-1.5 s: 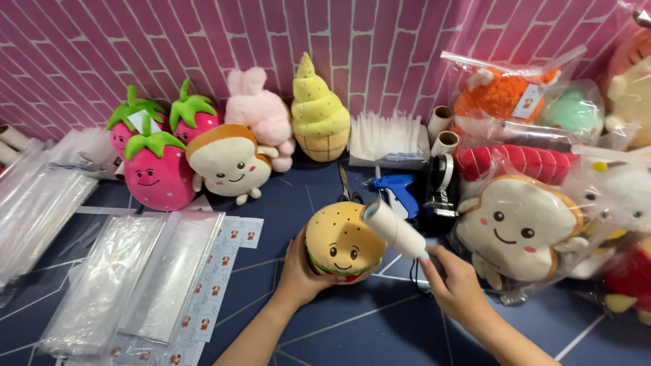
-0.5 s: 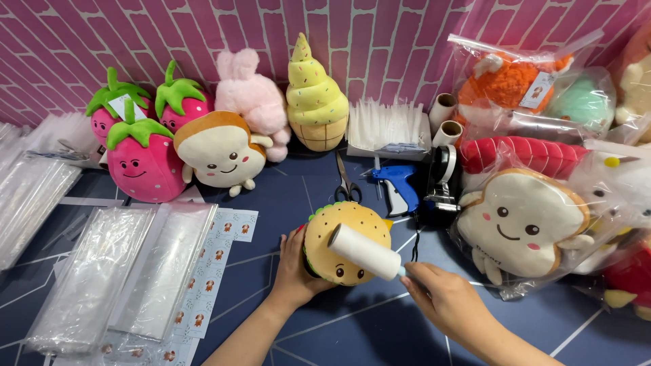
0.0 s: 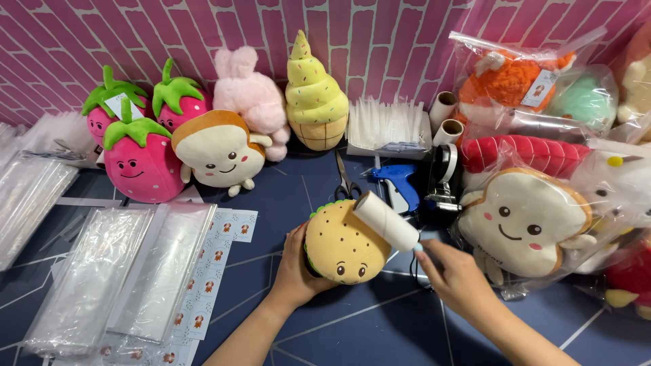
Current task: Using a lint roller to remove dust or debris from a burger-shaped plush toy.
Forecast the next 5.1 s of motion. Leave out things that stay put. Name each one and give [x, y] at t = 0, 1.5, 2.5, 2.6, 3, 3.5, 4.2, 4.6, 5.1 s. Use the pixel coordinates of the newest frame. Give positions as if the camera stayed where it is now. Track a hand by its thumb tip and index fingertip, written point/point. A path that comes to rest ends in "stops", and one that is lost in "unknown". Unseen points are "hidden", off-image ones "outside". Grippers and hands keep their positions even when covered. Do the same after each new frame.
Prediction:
burger plush toy: [346, 242] [330, 235] [331, 230] [331, 228] [344, 234] [350, 233] [351, 243] [351, 240] [348, 235]
lint roller: [388, 223] [388, 235] [385, 243] [377, 263] [394, 211] [366, 281] [386, 232] [351, 294] [368, 256]
left hand: [344, 281]/[310, 221] [319, 265]/[301, 216] [320, 259]/[304, 215] [323, 258]/[301, 215] [346, 279]/[304, 215] [338, 267]/[318, 217] [341, 278]/[326, 224] [334, 269]/[320, 220] [335, 269]/[313, 213]
right hand: [418, 256]/[415, 247] [408, 269]/[408, 266] [408, 274]/[416, 280] [404, 284]/[405, 283] [420, 252]/[420, 239] [416, 300]/[406, 287] [428, 269]/[423, 252] [403, 308]/[391, 296] [411, 284]/[404, 268]

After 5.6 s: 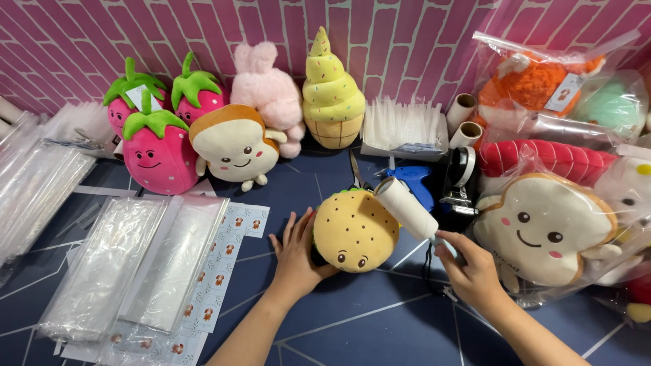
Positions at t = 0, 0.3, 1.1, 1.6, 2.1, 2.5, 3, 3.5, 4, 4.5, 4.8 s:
burger plush toy: [355, 231] [351, 226] [345, 218] [342, 230] [343, 226] [345, 227] [345, 224] [346, 227] [341, 227] [343, 224] [349, 234]
lint roller: [407, 208] [371, 251] [348, 271] [389, 221] [387, 225] [393, 226] [387, 231] [365, 255] [389, 226] [366, 270] [389, 249]
left hand: [346, 266]/[318, 212] [344, 266]/[312, 211] [328, 253]/[309, 208] [342, 267]/[309, 216] [343, 263]/[311, 207] [346, 263]/[311, 205] [348, 264]/[301, 201] [344, 268]/[308, 205] [342, 265]/[308, 208] [338, 262]/[306, 210] [350, 275]/[316, 217]
right hand: [440, 249]/[438, 235] [412, 279]/[404, 264] [391, 292]/[384, 279] [410, 263]/[406, 251] [410, 266]/[408, 250] [419, 264]/[418, 247] [416, 267]/[416, 249] [401, 288]/[395, 271] [414, 271]/[414, 251] [401, 291]/[396, 281] [413, 276]/[415, 282]

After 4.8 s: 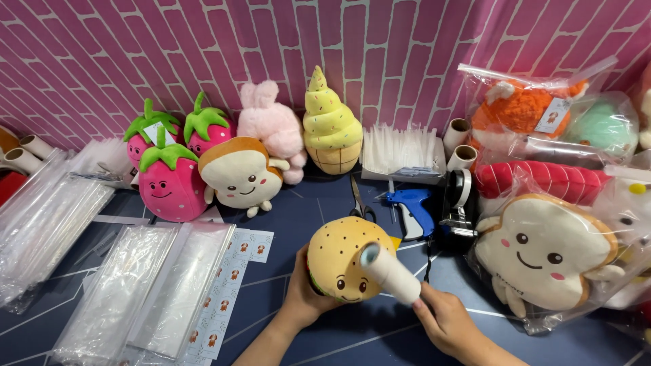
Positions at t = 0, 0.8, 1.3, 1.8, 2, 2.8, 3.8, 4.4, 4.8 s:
burger plush toy: [349, 258] [347, 252] [343, 255] [348, 255] [350, 262] [353, 262] [358, 268] [357, 259] [351, 260]
lint roller: [391, 273] [369, 308] [391, 272] [416, 237] [401, 249] [382, 277] [407, 258] [367, 308] [391, 266]
left hand: [350, 300]/[317, 242] [343, 292]/[316, 240] [342, 292]/[317, 241] [351, 295]/[315, 242] [351, 299]/[312, 237] [347, 292]/[326, 255] [352, 304]/[328, 249] [342, 291]/[322, 239] [348, 298]/[320, 236]
right hand: [415, 301]/[418, 308] [400, 324]/[411, 326] [414, 302]/[409, 297] [440, 274]/[434, 279] [427, 284]/[421, 284] [420, 308]/[430, 317] [441, 296]/[443, 302] [410, 330]/[405, 319] [424, 296]/[426, 298]

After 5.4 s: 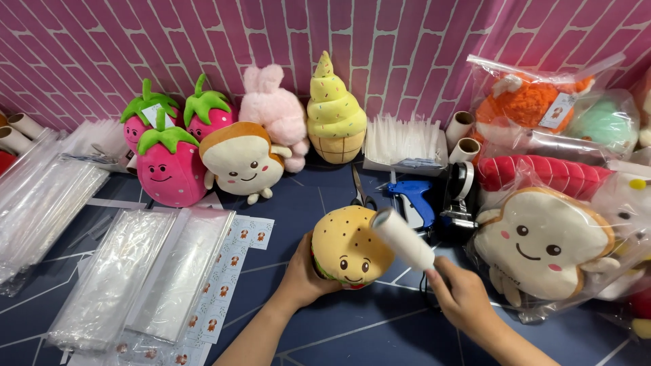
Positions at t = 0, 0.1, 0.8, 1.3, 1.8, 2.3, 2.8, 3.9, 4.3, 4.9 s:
burger plush toy: [352, 247] [354, 247] [348, 246] [348, 244] [349, 245] [338, 235] [345, 246] [359, 242] [360, 242] [355, 242]
lint roller: [404, 239] [402, 230] [405, 234] [373, 274] [401, 238] [370, 287] [404, 243] [410, 228] [421, 224] [360, 288]
left hand: [349, 285]/[326, 231] [351, 285]/[327, 231] [342, 276]/[324, 233] [342, 273]/[321, 233] [345, 274]/[324, 230] [342, 271]/[306, 226] [317, 265]/[319, 229] [323, 260]/[316, 225] [352, 281]/[322, 228] [340, 270]/[316, 226]
right hand: [430, 273]/[436, 280] [426, 264]/[424, 266] [428, 275]/[431, 261] [403, 302]/[399, 292] [418, 285]/[424, 273] [403, 309]/[398, 303] [420, 289]/[423, 279] [424, 271]/[425, 266] [438, 270]/[442, 257] [407, 307]/[398, 296]

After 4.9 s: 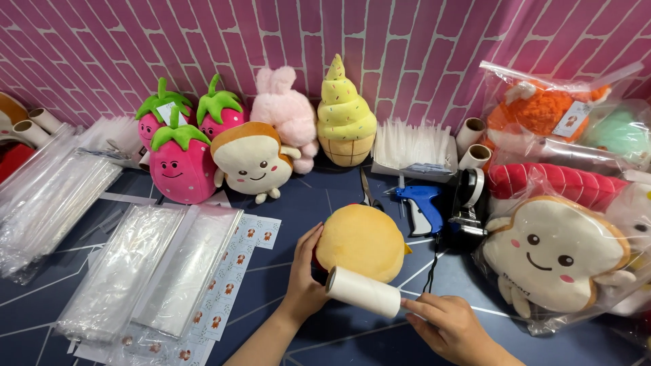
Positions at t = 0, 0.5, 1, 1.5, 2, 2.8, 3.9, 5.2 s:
burger plush toy: [360, 245] [354, 237] [352, 238] [353, 239] [363, 247] [366, 249] [360, 247] [349, 235]
lint roller: [364, 292] [383, 266] [403, 244] [399, 254] [362, 291] [354, 307] [383, 241] [403, 223]
left hand: [344, 273]/[321, 228] [352, 277]/[311, 220] [350, 274]/[310, 220] [349, 276]/[316, 226] [353, 279]/[324, 232] [351, 280]/[332, 237] [357, 283]/[338, 238] [349, 274]/[303, 219]
right hand: [411, 313]/[403, 302] [416, 298]/[412, 285] [428, 288]/[430, 273] [430, 295]/[432, 279] [408, 324]/[398, 308] [415, 340]/[400, 322] [431, 284]/[420, 263] [429, 263]/[427, 270]

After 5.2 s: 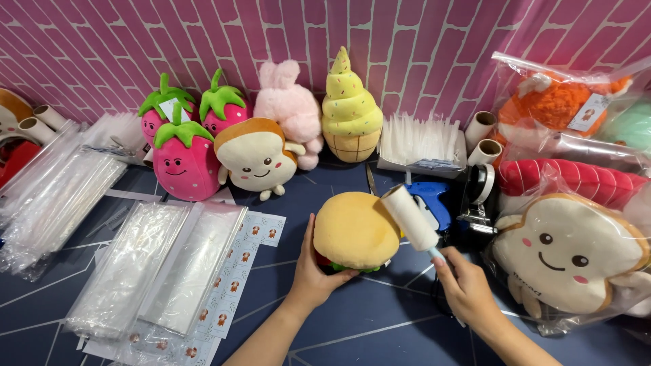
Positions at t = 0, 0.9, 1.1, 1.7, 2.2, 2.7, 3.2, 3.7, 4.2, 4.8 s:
burger plush toy: [356, 232] [349, 235] [348, 232] [349, 236] [365, 251] [361, 246] [359, 248] [352, 242] [350, 240] [354, 246]
lint roller: [411, 219] [379, 261] [364, 289] [429, 223] [429, 208] [386, 262] [394, 246] [404, 233] [361, 304] [403, 252]
left hand: [356, 271]/[309, 215] [352, 270]/[314, 221] [347, 269]/[314, 218] [353, 271]/[305, 220] [359, 285]/[324, 234] [357, 277]/[322, 232] [354, 282]/[320, 230] [350, 279]/[310, 228] [351, 282]/[311, 228] [355, 284]/[321, 226]
right hand: [437, 259]/[435, 267] [409, 293]/[410, 296] [403, 305]/[403, 302] [450, 262]/[441, 266] [469, 250]/[462, 244] [434, 286]/[425, 278] [430, 276]/[418, 269] [437, 267]/[428, 265] [403, 312]/[401, 302] [434, 279]/[425, 279]

